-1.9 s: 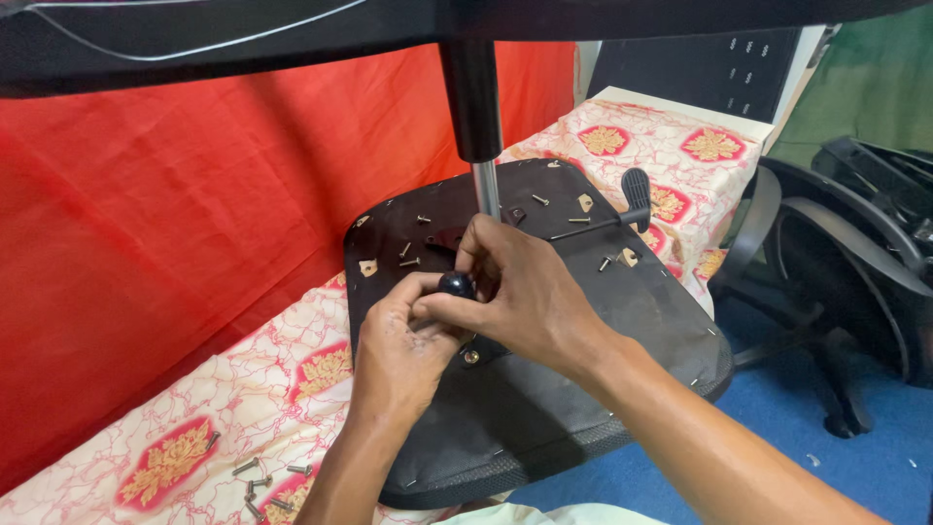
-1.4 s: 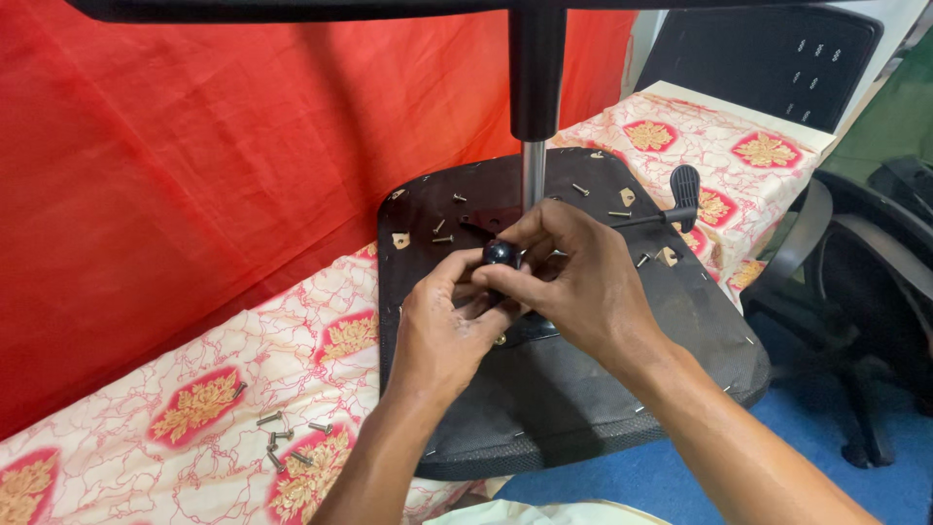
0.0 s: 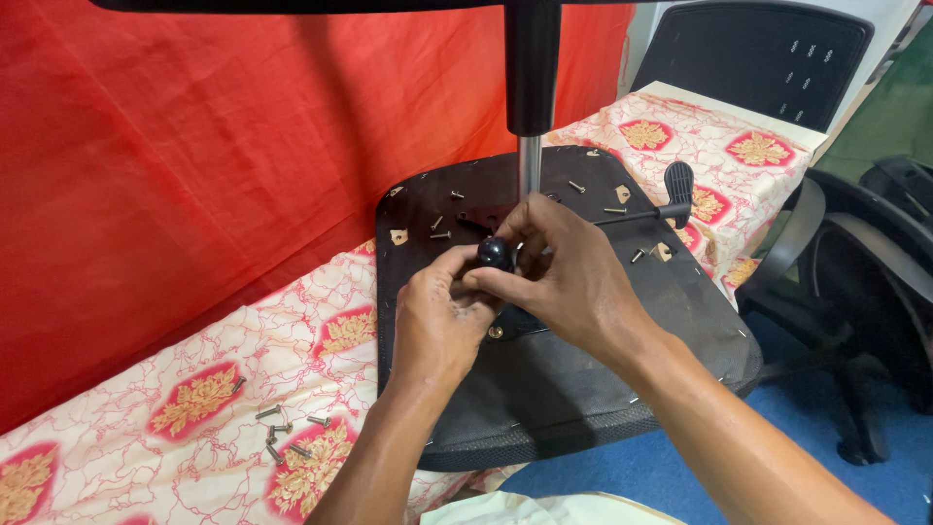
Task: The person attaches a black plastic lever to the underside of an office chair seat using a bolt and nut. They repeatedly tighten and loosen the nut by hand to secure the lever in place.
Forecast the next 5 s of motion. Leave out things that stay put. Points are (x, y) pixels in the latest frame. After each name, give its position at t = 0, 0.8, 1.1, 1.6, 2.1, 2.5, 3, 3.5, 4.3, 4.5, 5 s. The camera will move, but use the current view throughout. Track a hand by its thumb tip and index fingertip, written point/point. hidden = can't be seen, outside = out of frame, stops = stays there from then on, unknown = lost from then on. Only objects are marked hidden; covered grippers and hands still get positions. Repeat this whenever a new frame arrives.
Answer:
screwdriver with glossy black round-ended handle: (494, 255) (496, 248) (486, 236) (483, 246) (489, 249) (498, 250) (493, 262) (492, 266) (504, 260) (502, 260) (512, 254)
left hand: (505, 284)/(493, 258) (502, 294)/(511, 268) (508, 282)/(496, 249) (498, 287)/(503, 260) (499, 291)/(499, 269) (511, 300)/(515, 279) (512, 301)/(521, 280) (496, 303)/(492, 274) (504, 299)/(508, 266) (507, 290)/(496, 255) (509, 295)/(511, 254)
right hand: (473, 276)/(502, 243) (473, 265)/(494, 228) (485, 256)/(482, 222) (484, 266)/(469, 232) (468, 267)/(498, 234) (488, 273)/(500, 237) (492, 277)/(479, 247) (485, 294)/(478, 252) (503, 276)/(484, 246) (493, 278)/(501, 248) (507, 265)/(489, 241)

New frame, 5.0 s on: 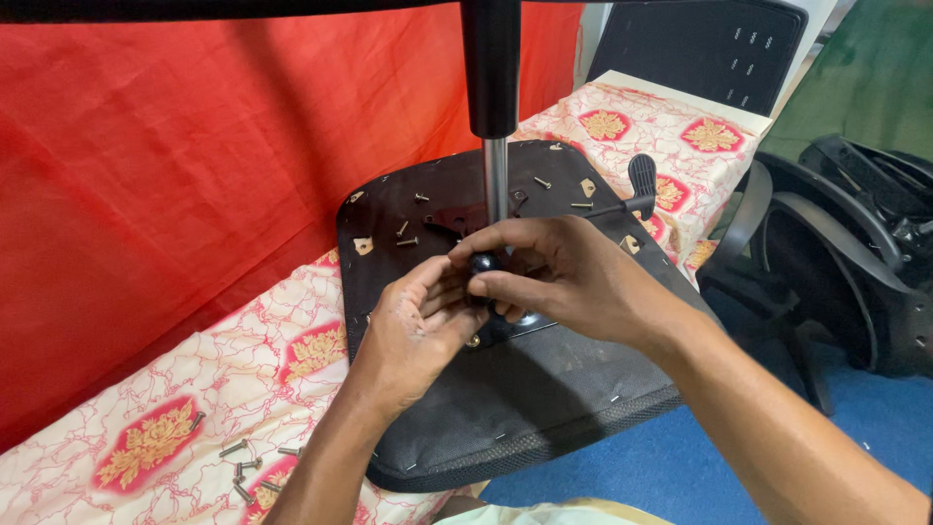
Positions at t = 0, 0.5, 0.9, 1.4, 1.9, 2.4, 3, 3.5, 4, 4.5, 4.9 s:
screwdriver with glossy black round-ended handle: (483, 268) (479, 260) (487, 251) (504, 247) (481, 250) (469, 256) (469, 264) (464, 266) (448, 273) (454, 260) (466, 265)
left hand: (482, 311)/(481, 267) (485, 306)/(467, 272) (487, 299)/(476, 271) (500, 308)/(481, 271) (480, 299)/(482, 272) (478, 297)/(478, 268) (479, 315)/(482, 298) (476, 304)/(476, 277) (462, 316)/(478, 295) (457, 310)/(457, 294) (477, 308)/(459, 275)
right hand: (479, 283)/(458, 257) (470, 281)/(458, 246) (462, 272)/(495, 249) (468, 263)/(480, 250) (468, 270)/(451, 241) (451, 284)/(450, 251) (429, 294)/(450, 252) (435, 288)/(466, 261) (437, 289)/(429, 263) (416, 282)/(423, 244) (439, 284)/(462, 262)

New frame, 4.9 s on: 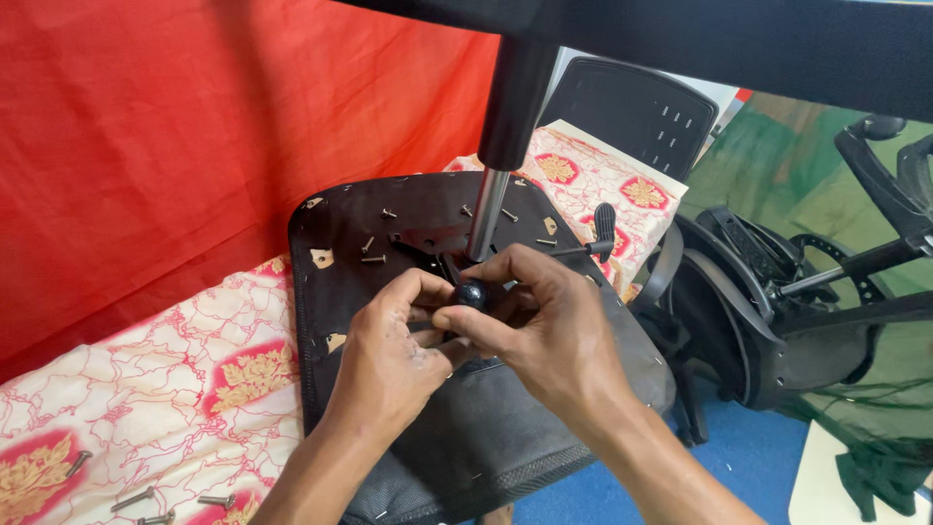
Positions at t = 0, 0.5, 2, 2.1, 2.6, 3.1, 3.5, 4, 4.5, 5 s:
screwdriver with glossy black round-ended handle: (469, 295) (478, 302) (488, 303) (483, 307) (487, 307) (490, 309) (499, 313) (495, 320) (501, 319) (505, 317)
left hand: (474, 340)/(455, 303) (481, 360)/(487, 307) (480, 350)/(463, 303) (470, 348)/(469, 302) (480, 361)/(477, 292) (474, 347)/(492, 312) (478, 352)/(477, 305) (483, 363)/(481, 312) (496, 370)/(479, 293) (492, 366)/(497, 300)
right hand: (448, 314)/(467, 291) (470, 327)/(472, 288) (461, 318)/(513, 305) (456, 322)/(512, 302) (471, 326)/(488, 299) (485, 331)/(479, 290) (464, 334)/(504, 295) (467, 338)/(510, 313) (481, 338)/(514, 318) (493, 338)/(494, 303)

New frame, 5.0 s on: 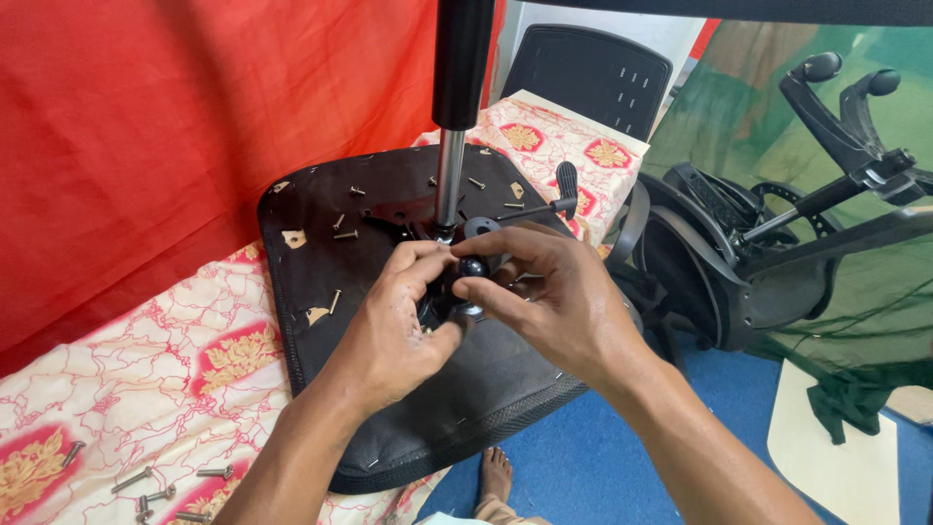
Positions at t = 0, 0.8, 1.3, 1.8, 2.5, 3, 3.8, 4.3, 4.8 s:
left hand: (463, 320)/(463, 256) (457, 322)/(457, 267) (459, 304)/(451, 242) (455, 307)/(455, 266) (456, 300)/(440, 249) (457, 313)/(449, 273) (458, 294)/(443, 254) (458, 304)/(454, 246) (460, 310)/(428, 267)
right hand: (459, 288)/(458, 257) (449, 292)/(479, 268) (468, 281)/(467, 244) (459, 289)/(464, 246) (466, 295)/(459, 248) (444, 292)/(480, 263) (455, 272)/(466, 237) (446, 275)/(474, 252) (442, 282)/(474, 262)

